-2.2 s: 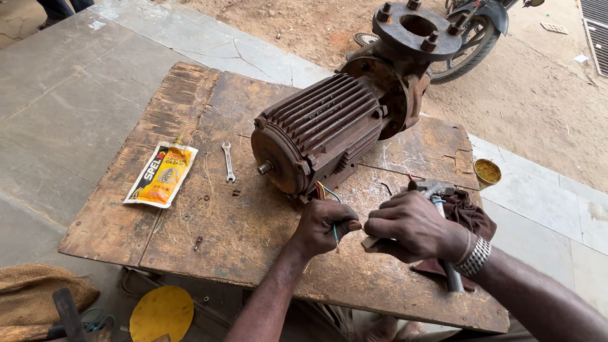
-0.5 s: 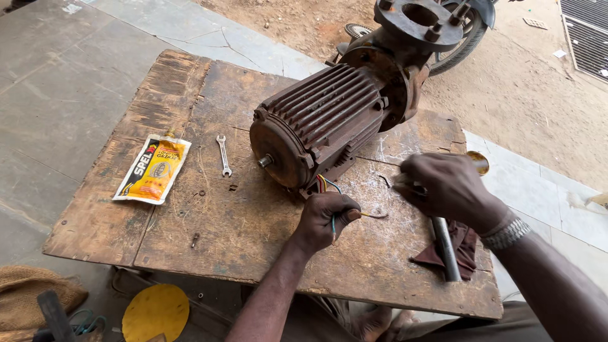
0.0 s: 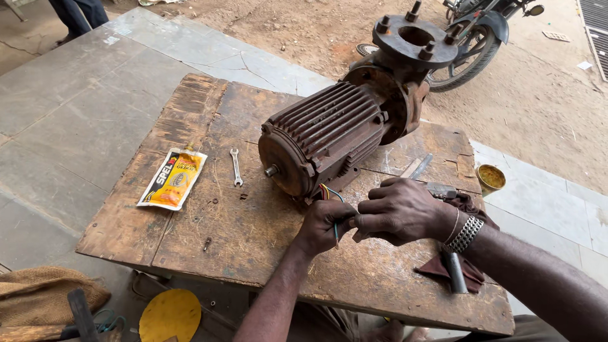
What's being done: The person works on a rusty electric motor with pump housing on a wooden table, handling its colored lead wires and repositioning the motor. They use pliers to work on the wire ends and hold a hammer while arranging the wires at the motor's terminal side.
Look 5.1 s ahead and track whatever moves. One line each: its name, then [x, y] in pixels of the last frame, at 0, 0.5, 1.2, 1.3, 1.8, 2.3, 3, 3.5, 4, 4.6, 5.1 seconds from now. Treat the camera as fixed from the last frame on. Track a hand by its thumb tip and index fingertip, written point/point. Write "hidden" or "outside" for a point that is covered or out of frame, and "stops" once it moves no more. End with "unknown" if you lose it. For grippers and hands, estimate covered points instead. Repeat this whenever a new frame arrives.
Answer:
pliers with worn pink handle: [380, 215] [434, 242] [382, 214] [383, 215] [381, 219] [382, 214] [378, 213] [381, 214] [382, 214] stops
bunch of colored motor lead wires: [330, 197] [332, 198] [331, 193] [330, 193] [340, 191] [370, 219] stops
left hand: [368, 222]/[361, 221] [365, 213]/[353, 214] [368, 212]/[356, 212] [367, 211]/[358, 211] [395, 238]/[376, 197] [378, 34]/outside [383, 45]/outside [383, 43]/outside [390, 43]/outside [418, 2]/outside outside
right hand: [362, 236]/[365, 223] [420, 262]/[422, 248] [374, 222]/[375, 195] [379, 221]/[382, 203] [382, 230]/[385, 207] [375, 227]/[368, 206] [374, 227]/[365, 205] [377, 227]/[373, 203] [380, 227]/[378, 202] [388, 229]/[389, 207] [380, 228]/[376, 211]

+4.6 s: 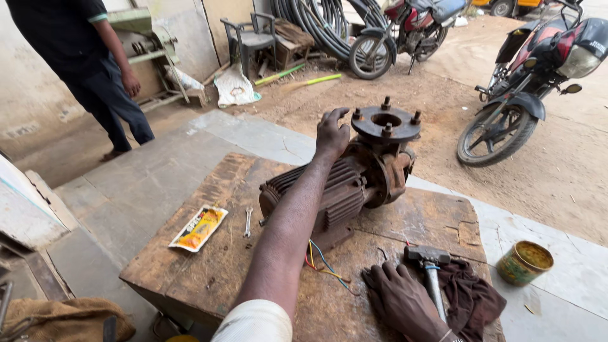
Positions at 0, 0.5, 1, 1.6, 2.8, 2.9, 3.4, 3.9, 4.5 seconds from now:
bunch of colored motor lead wires: [325, 266] [325, 266] [325, 266] [325, 266] [325, 266] [325, 266] [333, 280] [343, 271] [326, 272]
left hand: [357, 108]/[360, 79] [378, 103]/[357, 75] [358, 107]/[350, 103] [362, 105]/[351, 115] [321, 250]/[337, 235] [327, 268]/[340, 259] [325, 297]/[341, 276] [353, 271]/[352, 267] [328, 299]/[330, 288]
right hand: [365, 289]/[368, 269] [358, 288]/[358, 272] [358, 287]/[361, 265] [354, 286]/[352, 263] [369, 294]/[378, 273] [368, 293]/[376, 270] [370, 297]/[375, 276] [370, 297]/[374, 278] [374, 298]/[379, 278]

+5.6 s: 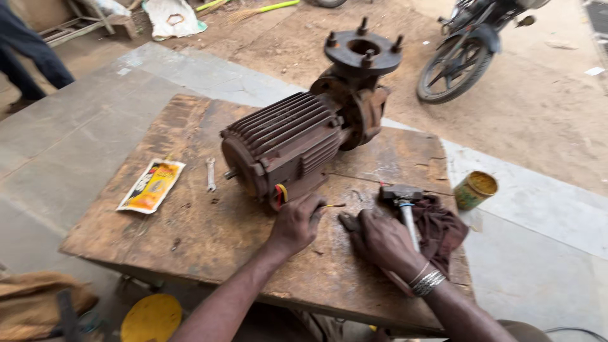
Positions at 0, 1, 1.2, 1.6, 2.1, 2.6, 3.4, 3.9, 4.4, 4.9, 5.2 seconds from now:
pliers with worn pink handle: [351, 225] [341, 195] [341, 195] [368, 218] [349, 231] [339, 215] [358, 189] [363, 261] [343, 225] [355, 226] [383, 214]
bunch of colored motor lead wires: [296, 200] [281, 201] [269, 192] [265, 191] [279, 196] [275, 192] [274, 193] [282, 199] [274, 193] [262, 194] [268, 195]
left hand: [326, 206]/[325, 200] [325, 209]/[326, 207] [322, 210]/[319, 211] [327, 209]/[325, 210] [327, 213]/[324, 211] [324, 221]/[321, 219] [322, 208]/[320, 208] [331, 211]/[329, 212] [326, 208]/[322, 208] [324, 200]/[326, 200] [329, 203]/[325, 202]
right hand: [350, 230]/[363, 219] [332, 227]/[338, 191] [319, 223]/[322, 205] [343, 246]/[364, 232] [333, 226]/[340, 215] [326, 226]/[339, 227] [326, 217]/[335, 198] [346, 259]/[367, 251] [326, 209]/[331, 208] [339, 220]/[350, 200] [372, 226]/[379, 189]

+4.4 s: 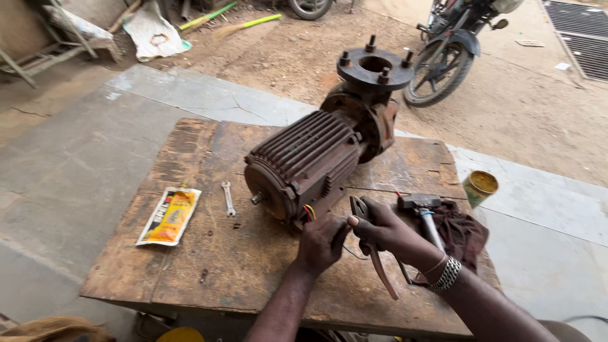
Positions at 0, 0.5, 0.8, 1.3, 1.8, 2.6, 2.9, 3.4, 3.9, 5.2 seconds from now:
pliers with worn pink handle: [369, 237] [376, 236] [403, 222] [376, 222] [369, 235] [378, 240] [483, 188] [370, 222] [361, 225] [402, 185]
bunch of colored motor lead wires: [313, 215] [314, 210] [316, 211] [317, 217] [318, 214] [319, 216] [325, 213] [326, 215] [322, 214] [327, 217]
left hand: [351, 222]/[347, 222] [347, 214]/[349, 213] [353, 216]/[348, 216] [349, 228]/[351, 223] [360, 226]/[360, 225] [356, 226]/[350, 227] [357, 221]/[353, 222] [343, 215]/[340, 217] [346, 214]/[344, 215] [344, 218]/[342, 221]
right hand: [350, 223]/[354, 221] [359, 232]/[368, 210] [392, 234]/[395, 197] [355, 242]/[354, 222] [360, 249]/[380, 241] [360, 214]/[366, 221] [508, 129]/[491, 137] [367, 233]/[356, 201] [358, 239]/[354, 206] [397, 187]/[391, 169]

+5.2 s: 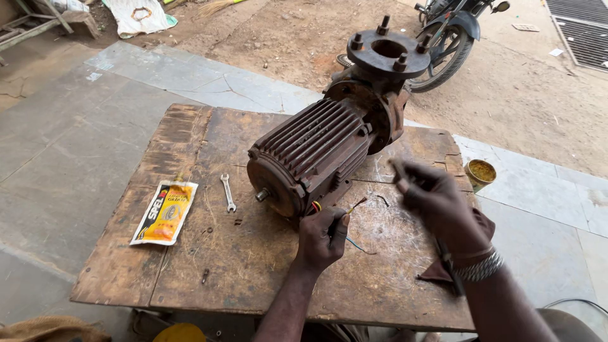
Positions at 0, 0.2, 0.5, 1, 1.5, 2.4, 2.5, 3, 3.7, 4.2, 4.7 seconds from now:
pliers with worn pink handle: [407, 181] [369, 216] [354, 216] [353, 211] [441, 161] [367, 197] [442, 162] [356, 209] [453, 185] [381, 201] [373, 216]
bunch of colored motor lead wires: [328, 214] [324, 212] [316, 210] [316, 208] [328, 206] [320, 208] [322, 207] [316, 209] [332, 210] [326, 211] [319, 209]
left hand: [346, 216]/[342, 218] [344, 213]/[341, 218] [344, 216]/[342, 217] [346, 218]/[348, 216] [343, 211]/[341, 214] [347, 211]/[346, 217] [340, 211]/[342, 214] [346, 214]/[347, 209] [353, 215]/[352, 213] [353, 217]/[354, 210] [352, 219]/[357, 210]
right hand: [401, 184]/[395, 163] [371, 227]/[359, 200] [356, 221]/[344, 199] [351, 219]/[348, 206] [433, 145]/[428, 136] [362, 196]/[358, 189] [431, 144]/[424, 148] [353, 219]/[348, 204] [474, 155]/[452, 151] [371, 213]/[376, 203] [351, 229]/[372, 220]

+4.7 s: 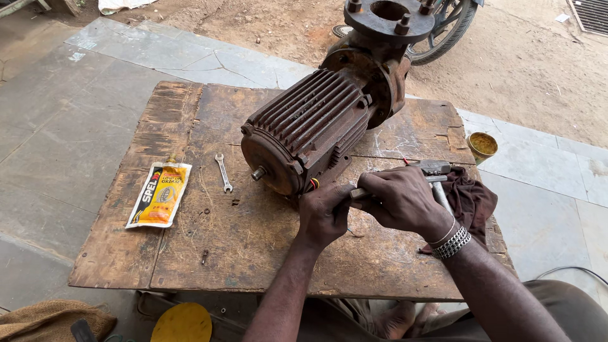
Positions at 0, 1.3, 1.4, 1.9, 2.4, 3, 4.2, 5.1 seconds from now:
pliers with worn pink handle: [372, 191] [412, 224] [408, 246] [405, 202] [409, 195] stops
bunch of colored motor lead wires: [317, 186] [320, 192] [325, 192] [313, 207] [313, 205] [305, 206] [327, 213] [300, 232]
left hand: [352, 194]/[356, 185] [361, 199]/[365, 194] [354, 197]/[355, 191] [313, 226]/[316, 223] [326, 210]/[326, 210] [267, 198]/[273, 205] [369, 244]/[382, 244] [233, 187]/[221, 177]
right hand: [350, 204]/[372, 195] [376, 241]/[393, 232] [388, 249]/[404, 241] [383, 209]/[369, 184] [383, 204]/[376, 179] [338, 226]/[331, 205] [432, 202]/[434, 192] [418, 210]/[418, 183]

